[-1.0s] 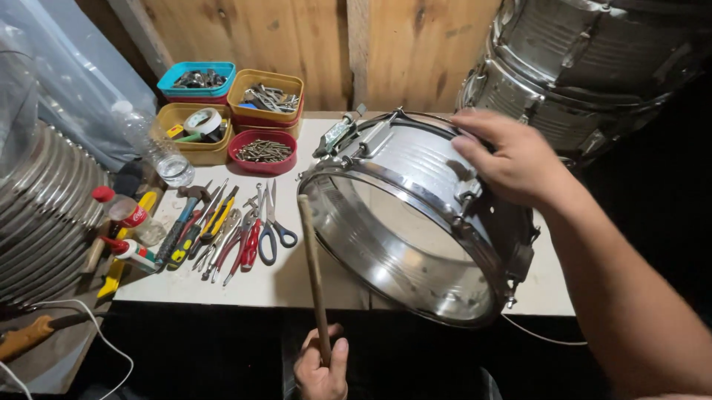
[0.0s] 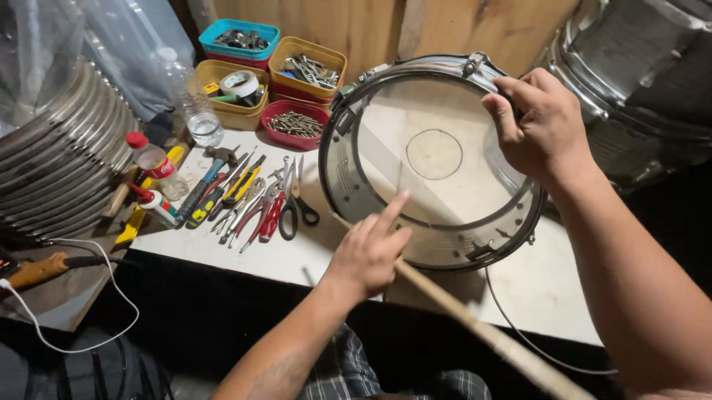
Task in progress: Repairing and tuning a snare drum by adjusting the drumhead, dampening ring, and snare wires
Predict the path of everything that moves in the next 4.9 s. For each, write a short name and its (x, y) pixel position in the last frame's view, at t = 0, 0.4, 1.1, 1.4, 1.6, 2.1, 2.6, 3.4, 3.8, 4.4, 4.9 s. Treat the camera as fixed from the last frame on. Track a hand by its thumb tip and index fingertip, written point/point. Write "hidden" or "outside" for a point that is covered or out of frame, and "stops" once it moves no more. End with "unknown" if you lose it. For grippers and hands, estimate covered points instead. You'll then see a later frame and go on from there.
chrome snare drum with clear heads: (434, 163) (425, 158) (440, 160) (441, 160) (442, 162) (442, 157) (447, 151) (442, 166) (425, 203) (430, 217) (431, 221)
wooden drumstick: (456, 309) (462, 262) (308, 204) (248, 227) (248, 237) (290, 226) (302, 238) (324, 225) (315, 238) (310, 224) (288, 226)
left hand: (399, 242)/(401, 237) (385, 223)/(390, 230) (344, 233)/(350, 229) (271, 251)/(266, 240) (263, 256)/(254, 240) (300, 264)/(288, 249) (309, 281)/(300, 264) (328, 273)/(322, 259) (324, 287)/(313, 274) (311, 290)/(299, 271) (259, 272)/(256, 250)
right hand: (490, 96)/(492, 84) (478, 88)/(479, 75) (500, 82)/(504, 86) (501, 93)/(506, 82) (501, 94)/(509, 87) (491, 89)/(509, 92) (501, 82)/(526, 88) (500, 96)/(521, 109) (490, 126)/(504, 145) (505, 152)/(506, 140) (503, 150)/(509, 148)

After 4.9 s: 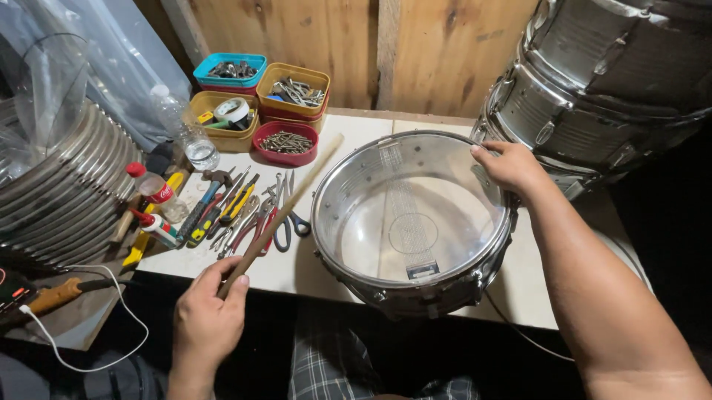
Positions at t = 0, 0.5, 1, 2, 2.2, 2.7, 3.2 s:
chrome snare drum with clear heads: (414, 222) (415, 223) (414, 224) (414, 223) (413, 224) (412, 223) (415, 202)
wooden drumstick: (267, 236) (258, 235) (298, 233) (289, 222) (372, 201) (395, 200) (293, 178)
left hand: (241, 280)/(238, 259) (247, 262)/(247, 248) (286, 251)/(283, 235) (308, 270)/(301, 267) (360, 249)/(364, 237) (373, 246)/(383, 236) (310, 241)/(313, 238)
right hand: (473, 148)/(483, 146) (471, 151)/(485, 148) (475, 146)/(484, 150) (472, 146)/(483, 147) (472, 148)/(483, 146) (474, 150)/(484, 148) (467, 113)/(464, 106)

